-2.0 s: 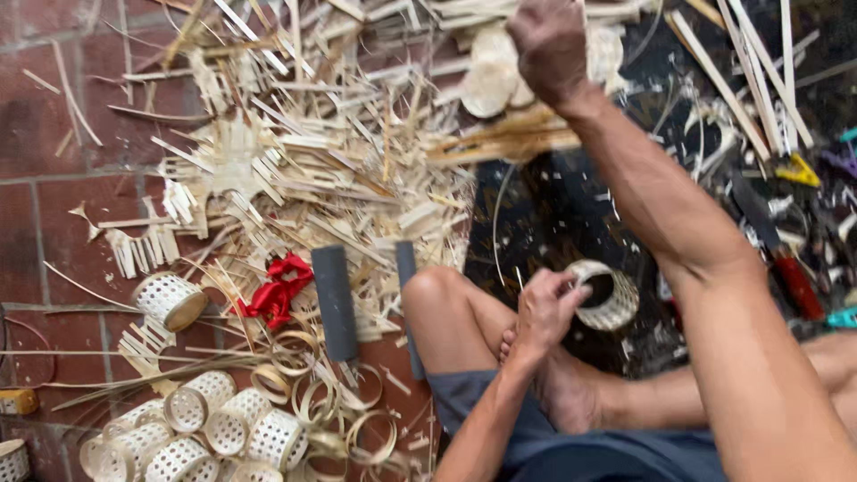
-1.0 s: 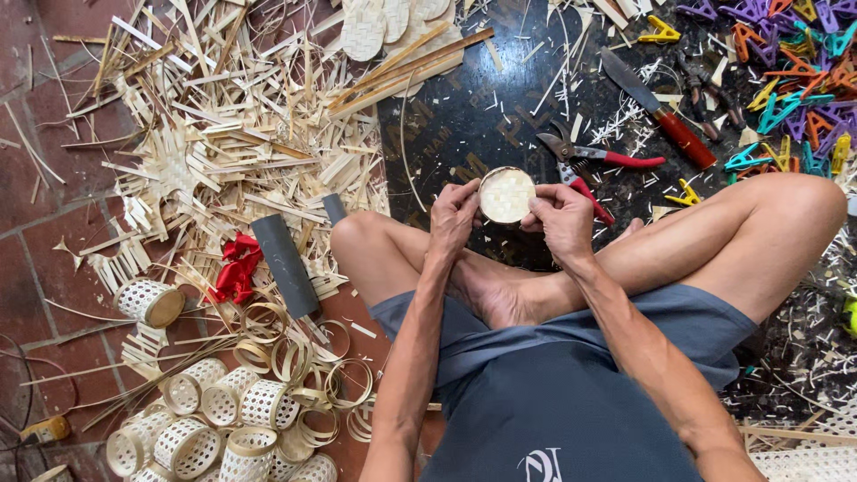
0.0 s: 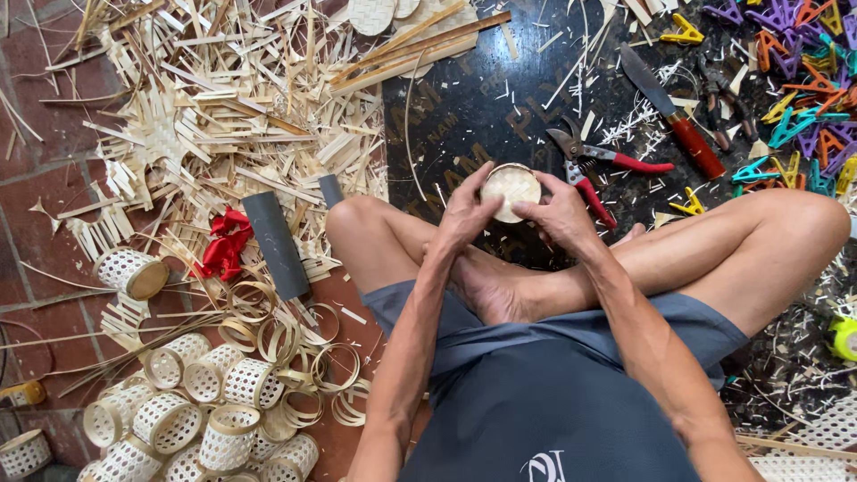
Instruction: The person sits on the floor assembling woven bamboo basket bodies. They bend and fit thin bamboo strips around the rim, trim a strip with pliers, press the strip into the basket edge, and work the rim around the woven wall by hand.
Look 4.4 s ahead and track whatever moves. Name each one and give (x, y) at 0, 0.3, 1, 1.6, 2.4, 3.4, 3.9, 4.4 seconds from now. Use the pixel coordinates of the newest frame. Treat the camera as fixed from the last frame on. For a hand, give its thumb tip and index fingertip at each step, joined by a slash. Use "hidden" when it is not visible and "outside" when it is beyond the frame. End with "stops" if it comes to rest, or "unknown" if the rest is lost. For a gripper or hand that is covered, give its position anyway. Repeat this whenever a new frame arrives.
left hand: (502, 190)/(493, 149) (504, 206)/(487, 165) (490, 182)/(492, 165) (513, 203)/(489, 166) (510, 200)/(490, 170) (515, 183)/(485, 156) (516, 184)/(483, 155) (511, 185)/(493, 143)
right hand: (515, 205)/(524, 173) (517, 203)/(526, 173) (537, 200)/(544, 188) (523, 192)/(530, 173) (513, 189)/(532, 178) (520, 175)/(528, 150) (526, 153)/(530, 135) (516, 180)/(538, 142)

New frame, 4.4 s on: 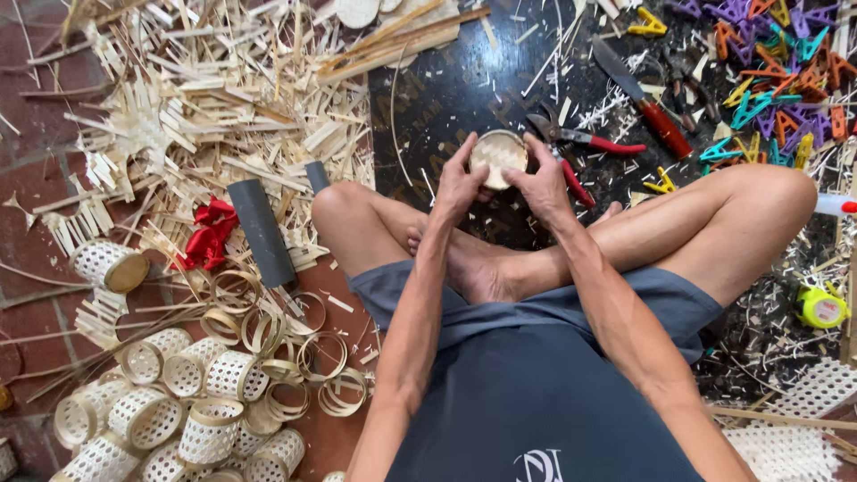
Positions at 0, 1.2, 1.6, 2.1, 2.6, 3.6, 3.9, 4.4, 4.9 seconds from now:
woven bamboo basket body: (498, 161) (505, 177) (510, 169) (519, 179) (514, 181) (515, 182) (514, 178) (494, 199) (506, 194)
round woven bamboo base disc: (498, 161) (505, 177) (510, 169) (518, 181) (514, 184) (515, 185) (516, 171) (493, 195) (506, 191)
left hand: (494, 164)/(476, 127) (494, 153)/(488, 138) (502, 139)/(506, 122) (517, 152)/(517, 135) (508, 151)/(513, 141) (511, 150)/(514, 139) (495, 144)/(506, 134) (452, 171)/(482, 169) (460, 174)/(475, 160)
right hand: (498, 157)/(518, 121) (507, 139)/(502, 127) (522, 136)/(517, 119) (521, 153)/(518, 137) (508, 151)/(505, 140) (511, 149)/(505, 135) (520, 142)/(511, 132) (510, 189)/(512, 136) (531, 168)/(516, 132)

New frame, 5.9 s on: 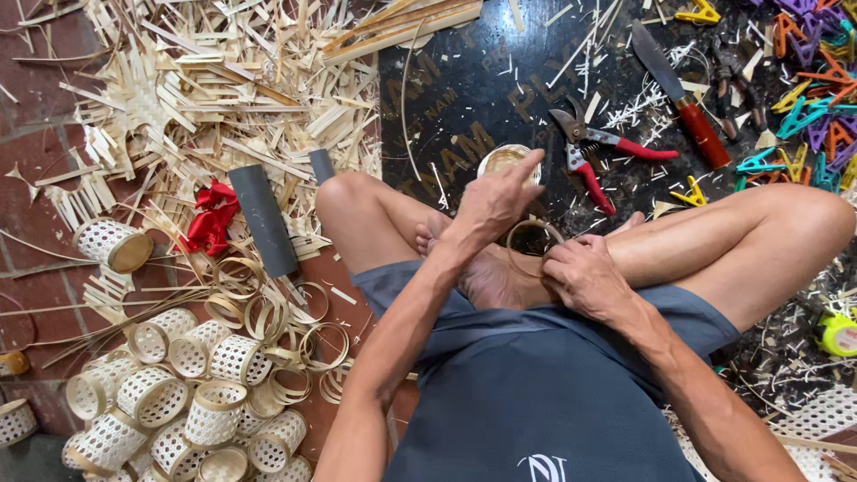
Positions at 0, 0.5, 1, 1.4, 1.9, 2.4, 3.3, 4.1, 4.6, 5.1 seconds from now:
woven bamboo basket body: (509, 169) (509, 176) (509, 176) (509, 176) (511, 176) (511, 180) (509, 188) (506, 192) (508, 192) (515, 194)
round woven bamboo base disc: (508, 166) (508, 179) (508, 179) (508, 179) (510, 180) (509, 184) hidden hidden hidden (514, 196)
curled bamboo rim strip: (533, 238) (513, 230) (526, 238) (512, 229) (510, 204) (510, 208) (510, 212) (505, 213) (507, 215) (512, 222)
left hand: (529, 184)/(528, 151) (492, 192)/(491, 180) (481, 198)/(491, 185) (486, 192)/(486, 172) (493, 160)/(491, 151) (499, 153)/(502, 146) (493, 160)/(494, 156) (496, 159)/(494, 163) (495, 156)/(494, 163) (488, 165)/(492, 156)
right hand: (546, 284)/(545, 275) (534, 176)/(528, 168) (560, 178)/(546, 175) (535, 188)/(536, 164) (533, 151)/(534, 147) (529, 138)/(528, 143) (513, 160)/(512, 135) (497, 159)/(505, 159) (506, 160)/(507, 154) (523, 164)/(517, 149)

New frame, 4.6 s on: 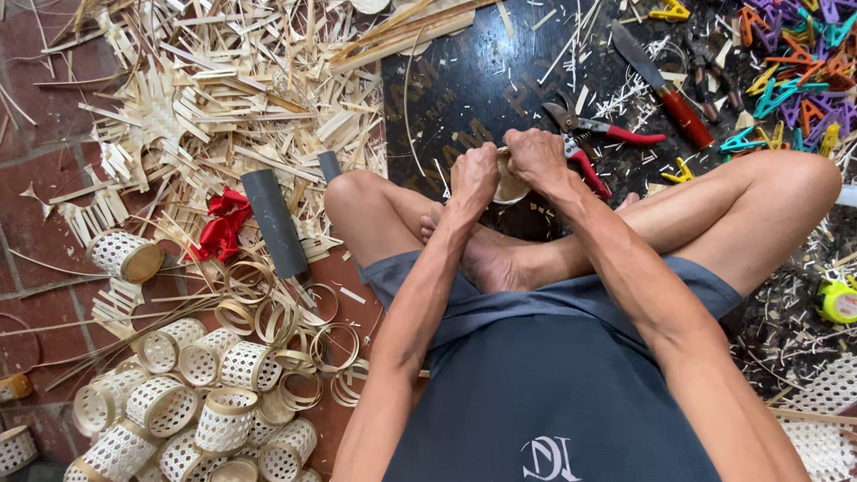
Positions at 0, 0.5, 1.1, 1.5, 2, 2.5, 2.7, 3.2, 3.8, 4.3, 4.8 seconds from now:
woven bamboo basket body: (509, 177) (517, 176) (531, 195) (541, 180) (544, 186) (503, 201) (520, 230) (481, 276) (492, 293) (500, 277) (516, 158)
round woven bamboo base disc: hidden (515, 181) (532, 192) (540, 181) (522, 193) (504, 205) (520, 234) (494, 279) (505, 296) (511, 281) (515, 160)
left hand: (495, 144)/(494, 153) (489, 152)/(491, 146) (477, 202)/(493, 190) (485, 194)/(502, 181) (493, 191)/(512, 180) (459, 207)/(492, 174) (480, 226)/(506, 211) (431, 293)/(477, 268) (446, 309)/(480, 283) (455, 298)/(488, 263) (492, 160)/(490, 140)
right hand: (505, 147)/(506, 141) (522, 148)/(515, 135) (565, 166)/(565, 141) (585, 160)/(581, 140) (569, 203)/(578, 167) (560, 253)/(564, 222) (550, 228)/(544, 197) (523, 250)/(514, 231) (511, 264)/(483, 258) (511, 248)/(484, 237) (503, 140)/(499, 119)

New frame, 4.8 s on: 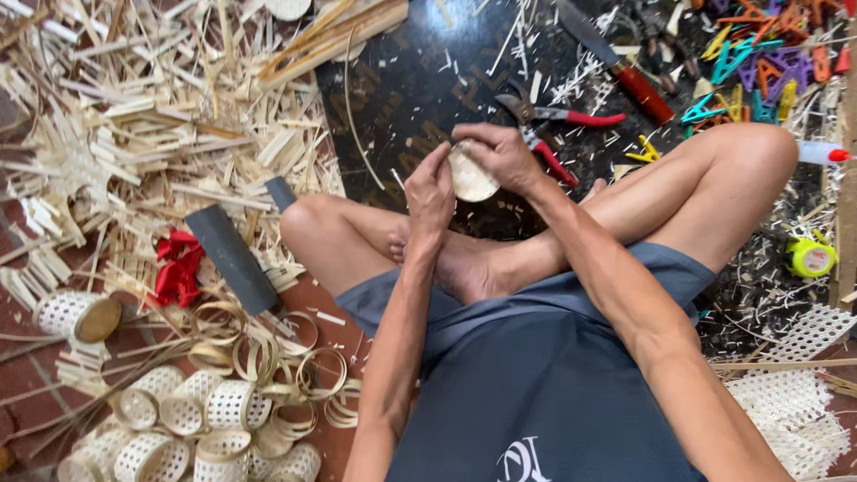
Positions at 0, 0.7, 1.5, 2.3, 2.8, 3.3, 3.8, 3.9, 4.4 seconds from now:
woven bamboo basket body: (473, 170) (482, 158) (482, 158) (496, 144) (504, 144) (501, 144) (506, 169) (503, 174) (501, 184)
round woven bamboo base disc: (473, 171) (483, 158) (483, 158) (496, 143) (504, 144) (500, 145) (505, 169) (503, 174) (501, 187)
left hand: (451, 162)/(446, 141) (425, 127)/(436, 114) (433, 123)/(448, 112) (457, 120)/(467, 101) (457, 110)/(468, 91) (468, 123)/(463, 102) (485, 163)/(476, 141) (482, 170)/(472, 147) (495, 158)/(492, 145)
right hand: (459, 143)/(451, 120) (504, 129)/(509, 97) (541, 94)/(529, 64) (533, 92)/(525, 57) (535, 85)/(529, 52) (529, 82)/(515, 57) (519, 146)/(520, 135) (514, 150)/(513, 135) (492, 151)/(484, 140)

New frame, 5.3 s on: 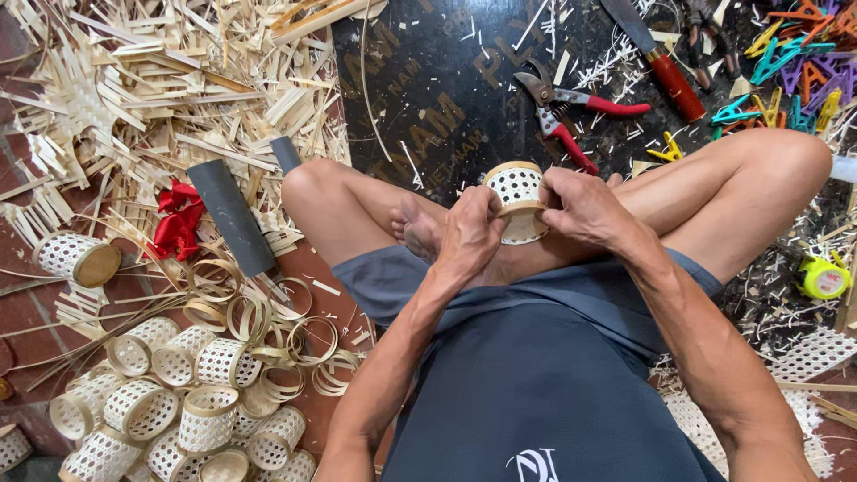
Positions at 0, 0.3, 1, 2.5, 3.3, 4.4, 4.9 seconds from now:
woven bamboo basket body: (517, 202) (514, 204) (519, 179) (514, 181) (507, 165) stops
round woven bamboo base disc: (521, 225) (518, 215) (520, 184) (514, 181) (507, 165) stops
long thin bamboo strip: (363, 83) (363, 83) (363, 83) (363, 83) (393, 60) (516, 196) (557, 226)
left hand: (504, 218)/(494, 207) (500, 209)/(488, 199) (506, 198)/(487, 188) (490, 183)/(482, 174) (382, 123)/(378, 120) (486, 248)/(493, 226) (499, 281)/(511, 275)
right hand: (546, 214)/(550, 198) (539, 213)/(549, 196) (532, 185)/(551, 176) (532, 176)/(542, 171) (551, 131)/(551, 130) (548, 208)/(558, 195) (629, 198)/(609, 185)

